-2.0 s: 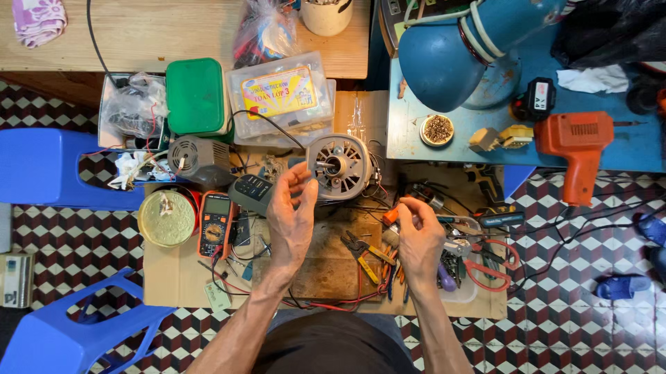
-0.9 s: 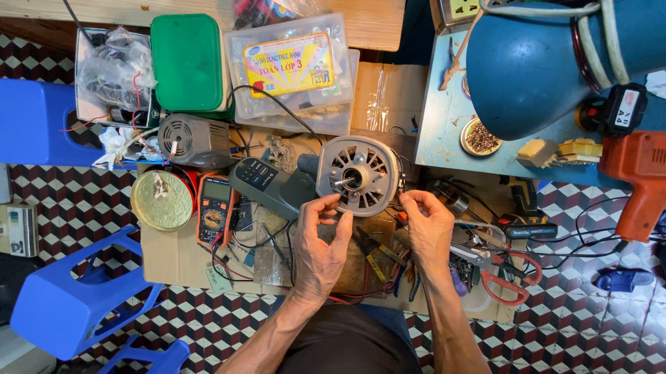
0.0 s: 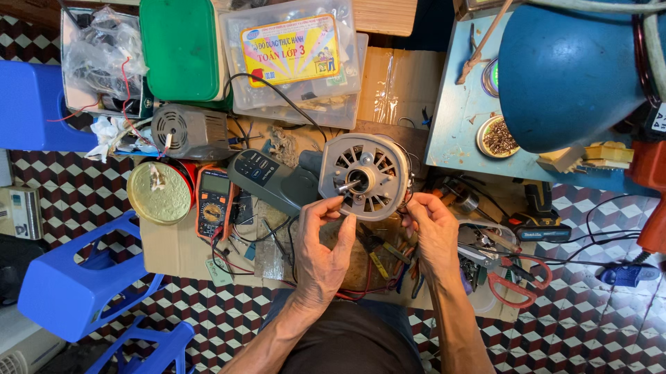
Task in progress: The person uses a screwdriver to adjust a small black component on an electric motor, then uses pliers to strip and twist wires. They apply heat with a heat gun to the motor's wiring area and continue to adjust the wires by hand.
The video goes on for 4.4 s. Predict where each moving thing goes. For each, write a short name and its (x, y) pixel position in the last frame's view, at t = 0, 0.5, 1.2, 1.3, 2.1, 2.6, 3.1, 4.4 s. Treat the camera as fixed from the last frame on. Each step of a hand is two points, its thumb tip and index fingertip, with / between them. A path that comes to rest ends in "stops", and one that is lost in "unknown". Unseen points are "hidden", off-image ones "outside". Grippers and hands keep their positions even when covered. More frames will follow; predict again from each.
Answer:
thin motor lead wires: (408, 194) (406, 203) (410, 200) (412, 201) (414, 202) (406, 203) (404, 201) (406, 179)
left hand: (352, 223)/(339, 202) (393, 243)/(390, 219) (405, 217)/(404, 204) (407, 217)/(405, 204) (410, 219)/(407, 205) (402, 217)/(398, 205) (393, 211)/(391, 210) (402, 201)/(404, 186)
right hand: (411, 200)/(405, 199) (413, 204)/(410, 201) (412, 204)/(409, 200) (411, 207)/(407, 200) (412, 208)/(407, 204) (413, 208)/(409, 205) (410, 206)/(407, 203) (415, 183)/(413, 189)

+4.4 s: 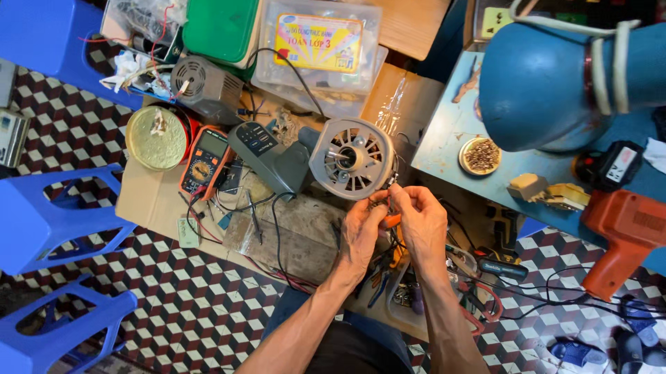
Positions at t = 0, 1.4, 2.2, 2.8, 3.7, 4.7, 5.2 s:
left hand: (382, 208)/(387, 197) (391, 208)/(393, 212) (391, 208)/(391, 205) (389, 209)/(390, 210) (390, 210)/(392, 212) (392, 219)/(392, 210) (336, 211)/(338, 207)
right hand: (398, 192)/(395, 199) (406, 207)/(401, 211) (406, 208)/(401, 210) (406, 207)/(400, 210) (404, 207)/(399, 211) (406, 209)/(402, 210) (416, 222)/(412, 220)

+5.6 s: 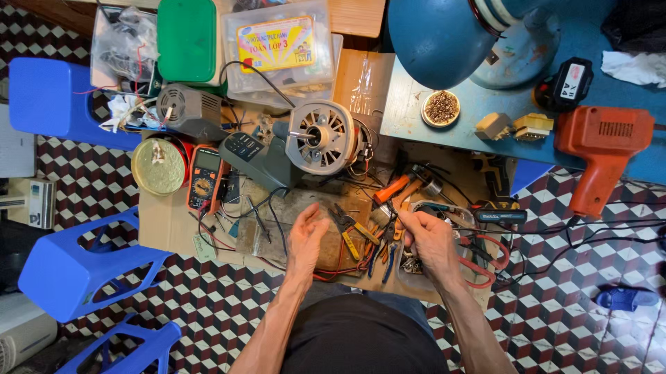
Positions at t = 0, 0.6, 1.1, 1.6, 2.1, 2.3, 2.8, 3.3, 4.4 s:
metal motor shaft: (302, 135) (302, 135) (302, 135) (309, 129) (315, 128) (319, 124) (329, 117) (329, 115) (347, 116)
left hand: (320, 214)/(318, 207) (279, 188)/(289, 192) (303, 134)/(306, 117) (328, 121)/(333, 105) (332, 124)/(319, 118) (335, 108)/(317, 110) (337, 110)/(324, 108) (329, 120)/(322, 108) (297, 121)/(302, 101)
right hand: (405, 215)/(398, 230) (420, 247)/(433, 231) (398, 265)/(377, 260) (385, 267)/(399, 253) (383, 266)/(397, 251) (377, 267)/(391, 250) (378, 266)/(391, 248) (377, 266)/(390, 250) (375, 259)/(385, 246)

